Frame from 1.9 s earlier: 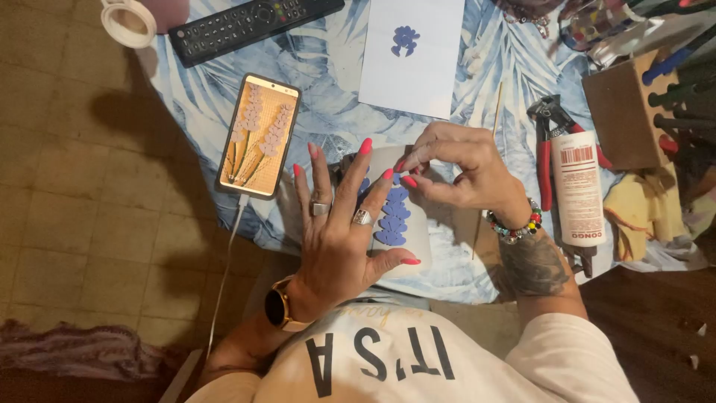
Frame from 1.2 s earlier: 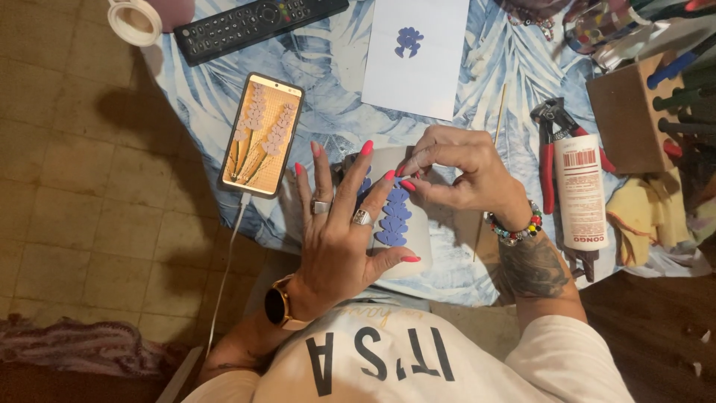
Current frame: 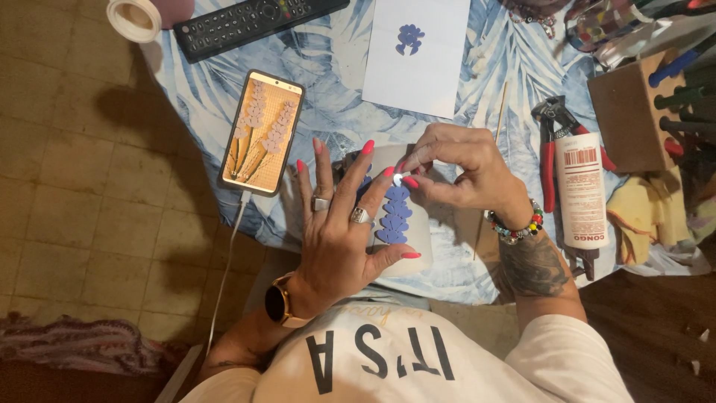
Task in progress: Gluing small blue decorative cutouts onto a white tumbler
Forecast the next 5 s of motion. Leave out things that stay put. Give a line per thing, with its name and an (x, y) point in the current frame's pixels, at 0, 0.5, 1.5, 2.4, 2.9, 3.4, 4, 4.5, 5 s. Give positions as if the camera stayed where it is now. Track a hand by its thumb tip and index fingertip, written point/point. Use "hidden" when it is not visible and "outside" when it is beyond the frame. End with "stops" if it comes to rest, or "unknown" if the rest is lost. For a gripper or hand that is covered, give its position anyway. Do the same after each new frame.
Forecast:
left hand: (413, 259)/(390, 171) (404, 259)/(377, 173) (402, 258)/(387, 178) (406, 257)/(390, 181) (406, 257)/(392, 181) (406, 259)/(391, 180) (403, 256)/(388, 182) (387, 263)/(376, 185) (369, 251)/(360, 180)
right hand: (404, 177)/(405, 170) (427, 182)/(410, 180) (427, 171)/(411, 170) (425, 173)/(407, 174) (426, 171)/(406, 175) (425, 171)/(407, 176) (425, 177)/(406, 179) (438, 71)/(437, 71) (405, 60)/(413, 57)

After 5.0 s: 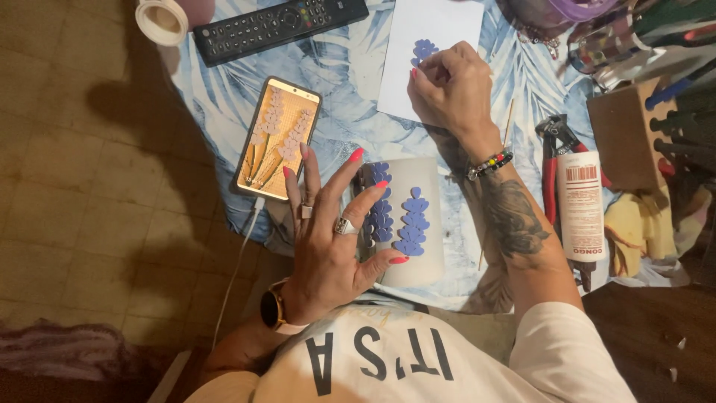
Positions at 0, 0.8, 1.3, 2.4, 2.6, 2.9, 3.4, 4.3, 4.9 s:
white tumbler with handle: (403, 219) (401, 217) (405, 202) stops
white glue bottle: (582, 209) (582, 209) (582, 209) (590, 206) (575, 200) (613, 204) (711, 275) outside outside
small blue petal cutout: hidden (434, 81) (515, 319) (508, 301) (507, 309) (512, 320) (521, 326) (519, 330) (518, 322)
left hand: (398, 261)/(385, 189) (416, 274)/(393, 216) (523, 348)/(508, 345) (523, 334)/(493, 332) (523, 338)/(511, 328) (526, 347)/(518, 341) (534, 349)/(530, 346) (528, 346)/(519, 347) (525, 343)/(515, 340)
right hand: (419, 71)/(427, 68) (441, 89)/(450, 93) (555, 352)/(555, 355) (573, 236)/(615, 232) (562, 222)/(599, 219) (605, 230)/(620, 211) (662, 320)/(691, 258) (648, 386)/(715, 332) (649, 389)/outside

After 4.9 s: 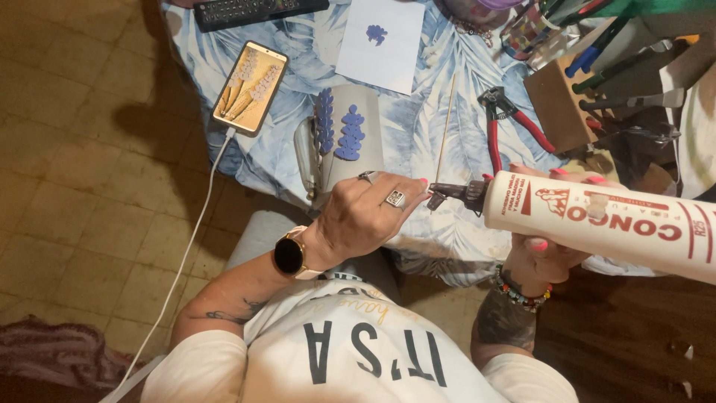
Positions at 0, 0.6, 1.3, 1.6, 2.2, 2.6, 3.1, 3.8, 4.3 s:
white tumbler with handle: (350, 135) (350, 135) (350, 135) (350, 135) (349, 143) (354, 149) (354, 146) (350, 138) (347, 133)
white glue bottle: (601, 222) (507, 147) (476, 147) stops
small blue petal cutout: (427, 188) (398, 180) (365, 139) (355, 137) (345, 100) (341, 99) (345, 105) stops
left hand: (427, 192)/(418, 189) (398, 185)/(396, 191) (354, 123)/(352, 139) (341, 116)/(340, 134) (336, 133)/(330, 77) (347, 159)/(338, 90) (348, 161)/(340, 91) stops
right hand: (542, 235)/(605, 189) (499, 176)/(526, 157) (367, 131)/(367, 129) (353, 128)/(353, 132) (346, 93)/(348, 91) (343, 94)/(343, 87) (376, 95)/(371, 80) (368, 100)/(360, 97) (363, 101)/(353, 100)

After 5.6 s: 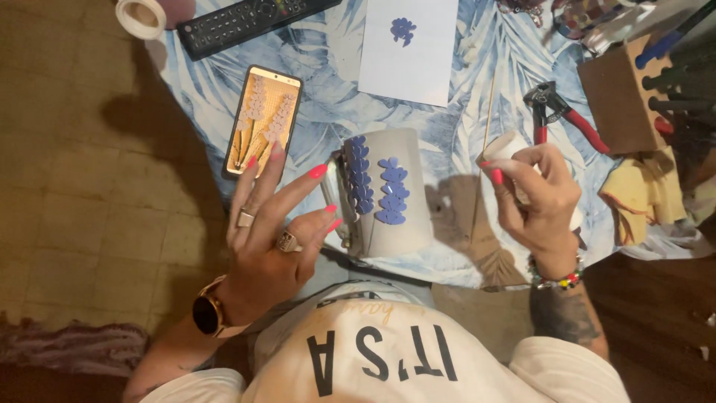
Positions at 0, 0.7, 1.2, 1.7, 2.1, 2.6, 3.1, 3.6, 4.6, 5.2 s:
white glue bottle: (521, 170) (521, 170) (521, 170) (521, 170) (521, 170) (521, 170) (521, 170) (521, 170) (521, 170) (536, 191)
small blue petal cutout: hidden hidden hidden hidden hidden hidden (405, 40) (402, 39) (532, 308) (491, 302)
left hand: (327, 218)/(332, 215) (370, 215)/(363, 168) (393, 243)/(378, 153) (389, 237)/(377, 153) (390, 237)/(378, 155) (366, 230)/(352, 147) (368, 219)/(356, 139) (374, 216)/(360, 140) (525, 308)/(517, 301) (487, 307)/(484, 308)
right hand: (499, 168)/(492, 161) (434, 152)/(420, 159) (419, 145)/(402, 150) (419, 149)/(402, 153) (421, 148)/(402, 153) (457, 109)/(446, 105) (416, 54)/(414, 38) (411, 45)/(409, 37) (540, 321)/(560, 342) (540, 227)/(572, 194)

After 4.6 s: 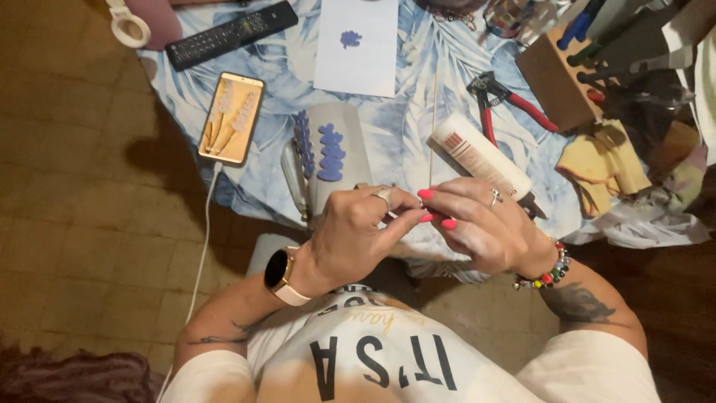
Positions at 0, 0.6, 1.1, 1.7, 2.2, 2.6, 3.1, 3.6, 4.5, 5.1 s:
white glue bottle: (483, 160) (482, 159) (626, 140) (613, 173) (616, 179) (617, 194) (615, 208) (516, 134) (471, 144) (471, 144)
small blue petal cutout: (424, 205) (410, 226) (417, 219) (424, 218) (424, 217) (424, 218) (424, 222) (422, 232) (350, 177) (336, 118)
left hand: (424, 212)/(418, 208) (405, 230)/(404, 232) (414, 217)/(401, 225) (415, 210)/(406, 222) (404, 213)/(414, 215) (395, 212)/(415, 217) (416, 226)/(410, 228) (417, 234)/(410, 241) (343, 178)/(344, 201) (300, 162)/(302, 138)
right hand: (429, 213)/(440, 222) (484, 187)/(510, 154) (620, 179)/(604, 119) (575, 209)/(597, 160) (569, 216)/(627, 164) (567, 231)/(645, 178) (531, 208)/(633, 156) (488, 178)/(516, 139) (355, 177)/(351, 174) (342, 114)/(342, 114)

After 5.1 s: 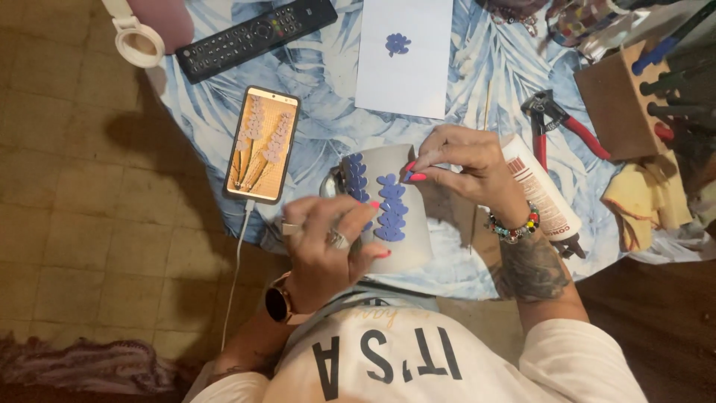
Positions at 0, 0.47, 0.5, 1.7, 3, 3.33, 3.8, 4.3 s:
left hand: (384, 254)/(374, 209) (402, 242)/(385, 192) (402, 241)/(386, 192) (401, 244)/(383, 190) (396, 247)/(380, 190) (395, 246)/(379, 190) (394, 246)/(380, 191) (390, 251)/(377, 195)

